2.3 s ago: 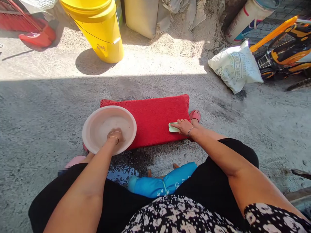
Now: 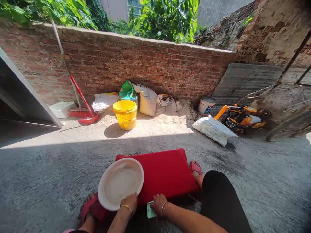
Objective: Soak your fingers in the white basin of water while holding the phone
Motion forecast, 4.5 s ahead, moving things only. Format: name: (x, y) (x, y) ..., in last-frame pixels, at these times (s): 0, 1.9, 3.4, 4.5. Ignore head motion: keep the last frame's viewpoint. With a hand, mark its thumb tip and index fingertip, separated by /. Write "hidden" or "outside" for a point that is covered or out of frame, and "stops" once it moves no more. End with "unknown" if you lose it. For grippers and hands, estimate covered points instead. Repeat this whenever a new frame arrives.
light green phone: (152, 210) (186, 188) (190, 180) (151, 204)
right hand: (158, 215)/(154, 208) (188, 190)/(186, 186) (195, 185)/(189, 178) (156, 211)/(152, 203)

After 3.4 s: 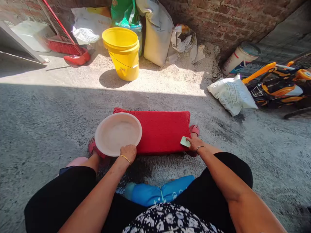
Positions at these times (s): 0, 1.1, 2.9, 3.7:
light green phone: (186, 142) (145, 155) (174, 122) (195, 120)
left hand: (134, 152)/(134, 150) (135, 157)/(136, 152) (133, 150)/(133, 148) (131, 145)/(132, 148)
right hand: (190, 147)/(186, 140) (149, 161)/(146, 154) (177, 126)/(177, 122) (192, 123)/(194, 120)

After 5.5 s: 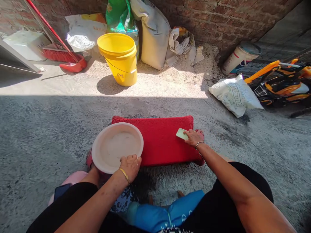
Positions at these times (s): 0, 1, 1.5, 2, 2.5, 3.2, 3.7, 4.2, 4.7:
light green phone: (183, 135) (187, 138) (175, 146) (157, 164) (151, 165) (178, 160) (160, 169) (158, 157) (186, 150)
left hand: (136, 166)/(138, 162) (139, 166)/(140, 163) (134, 162)/(134, 158) (132, 161)/(134, 155) unknown
right hand: (185, 140)/(183, 134) (191, 144)/(190, 135) (180, 153)/(178, 144) (161, 168)/(157, 161) (156, 170)/(154, 163) (183, 166)/(181, 160) (166, 168)/(161, 167) (161, 165)/(161, 157) (187, 158)/(188, 150)

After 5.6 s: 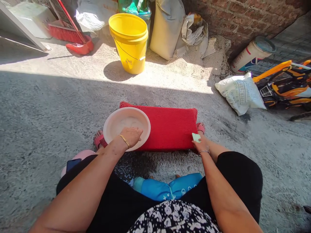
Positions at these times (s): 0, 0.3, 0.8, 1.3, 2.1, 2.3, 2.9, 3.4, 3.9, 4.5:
light green phone: (196, 138) (159, 133) (195, 134) (164, 130) (159, 133) (176, 132) (157, 140) (179, 132) (178, 130) (173, 143)
left hand: (140, 139)/(140, 135) (141, 138)/(141, 134) (142, 139)/(141, 135) (142, 139)/(142, 136) (139, 138)/(140, 134) (139, 138)/(140, 134) (141, 136)/(141, 133) (141, 137)/(142, 133) (142, 137)/(141, 134) (169, 156)/(173, 135)
right hand: (191, 140)/(196, 139) (159, 139)/(162, 133) (190, 136)/(194, 136) (165, 136)/(167, 131) (159, 139)/(160, 133) (173, 138)/(178, 133) (159, 146)/(159, 140) (177, 137)/(181, 134) (176, 135)/(179, 131) (180, 148)/(179, 144)

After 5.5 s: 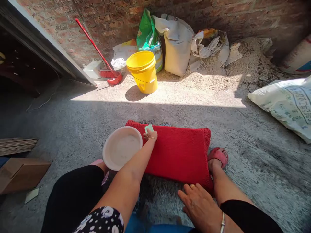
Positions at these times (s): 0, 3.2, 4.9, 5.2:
light green phone: (149, 130) (179, 183) hidden (153, 150)
left hand: (156, 132)/(152, 127) (180, 197)/(178, 180) (198, 209)/(199, 195) (161, 156)/(154, 150)
right hand: (183, 203)/(180, 198) (185, 201)/(183, 193) (183, 192)/(181, 190) (182, 196)/(182, 191)

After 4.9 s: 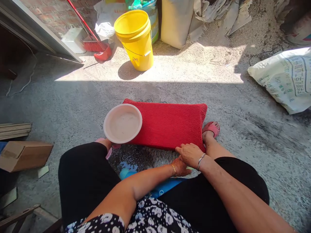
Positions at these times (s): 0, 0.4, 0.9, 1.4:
light green phone: hidden (152, 126) (166, 125) hidden
left hand: (191, 167)/(192, 158) (159, 130)/(153, 125) (168, 133)/(166, 126) (183, 158)/(185, 149)

